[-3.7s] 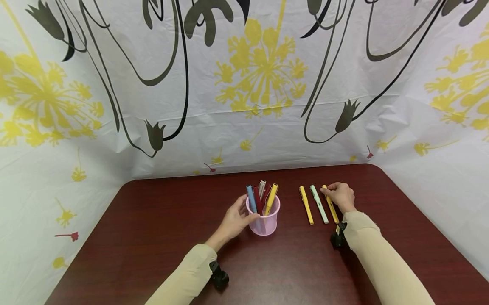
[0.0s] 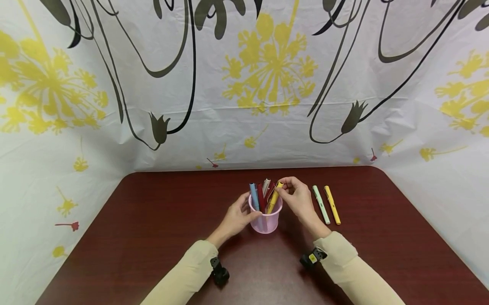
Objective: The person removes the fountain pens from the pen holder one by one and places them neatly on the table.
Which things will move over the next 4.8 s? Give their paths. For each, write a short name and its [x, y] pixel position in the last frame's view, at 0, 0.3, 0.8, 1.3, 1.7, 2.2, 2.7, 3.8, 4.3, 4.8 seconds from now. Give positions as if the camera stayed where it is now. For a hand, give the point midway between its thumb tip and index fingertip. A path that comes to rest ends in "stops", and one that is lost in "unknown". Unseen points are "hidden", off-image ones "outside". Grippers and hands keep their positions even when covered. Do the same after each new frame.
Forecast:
yellow fountain pen: [274, 198] [275, 197] [278, 195] [291, 186] [305, 182] [324, 187] [342, 193] [350, 203] stops
right hand: [282, 186] [285, 184] [291, 178] [307, 166] [321, 161] [334, 164] [349, 170] [352, 182] [351, 187] [348, 190]

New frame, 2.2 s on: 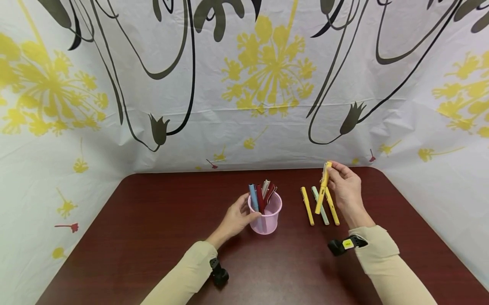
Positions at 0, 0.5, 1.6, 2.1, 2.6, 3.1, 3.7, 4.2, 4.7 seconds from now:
yellow fountain pen: [323, 187] [342, 193] [349, 203] [350, 206] [349, 206] stops
right hand: [332, 165] [347, 171] [351, 183] [350, 188] [347, 190] stops

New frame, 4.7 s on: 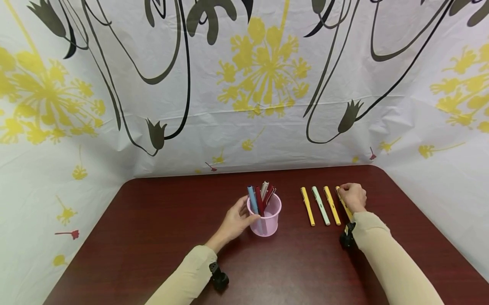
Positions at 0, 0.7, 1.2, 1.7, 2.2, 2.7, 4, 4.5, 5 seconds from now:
right hand: [344, 189] [345, 188] [351, 182] [325, 173] [290, 178] [264, 189] [258, 198] stops

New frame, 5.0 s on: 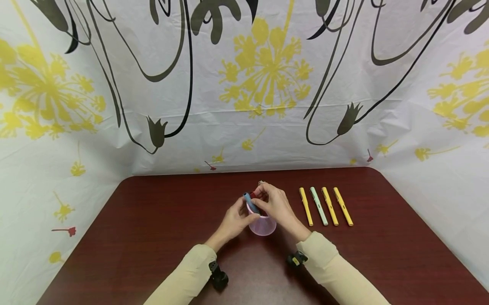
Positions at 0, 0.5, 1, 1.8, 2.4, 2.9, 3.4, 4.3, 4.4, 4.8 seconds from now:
dark red fountain pen: [256, 197] [260, 199] [265, 198] [281, 188] [307, 183] [328, 187] [350, 196] [359, 205] stops
right hand: [258, 198] [261, 194] [269, 185] [293, 168] [318, 165] [338, 167] [354, 175] [361, 187] [360, 188] [358, 192]

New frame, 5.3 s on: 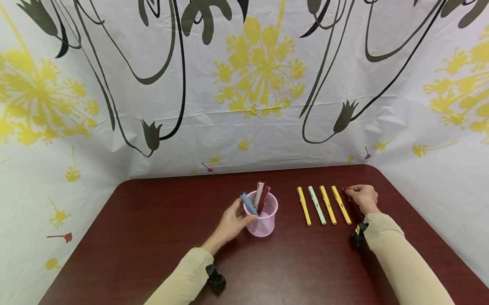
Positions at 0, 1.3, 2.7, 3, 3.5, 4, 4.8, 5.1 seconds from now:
right hand: [353, 190] [353, 191] [352, 176] [327, 170] [286, 179] [261, 193] [250, 200] [248, 199]

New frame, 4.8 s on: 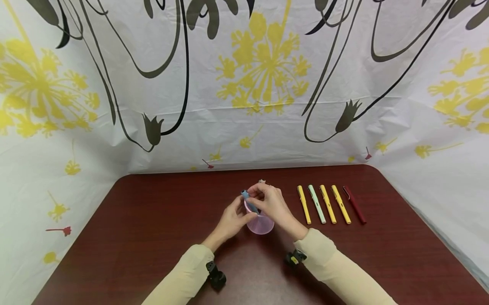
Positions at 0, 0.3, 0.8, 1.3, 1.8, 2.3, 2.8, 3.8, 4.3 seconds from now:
blue fountain pen: [251, 203] [250, 203] [250, 202] [251, 202] [258, 197] [268, 187] [293, 180] [344, 186] [368, 194]
right hand: [252, 197] [250, 197] [249, 196] [250, 195] [260, 184] [281, 167] [308, 158] [352, 164] [371, 170]

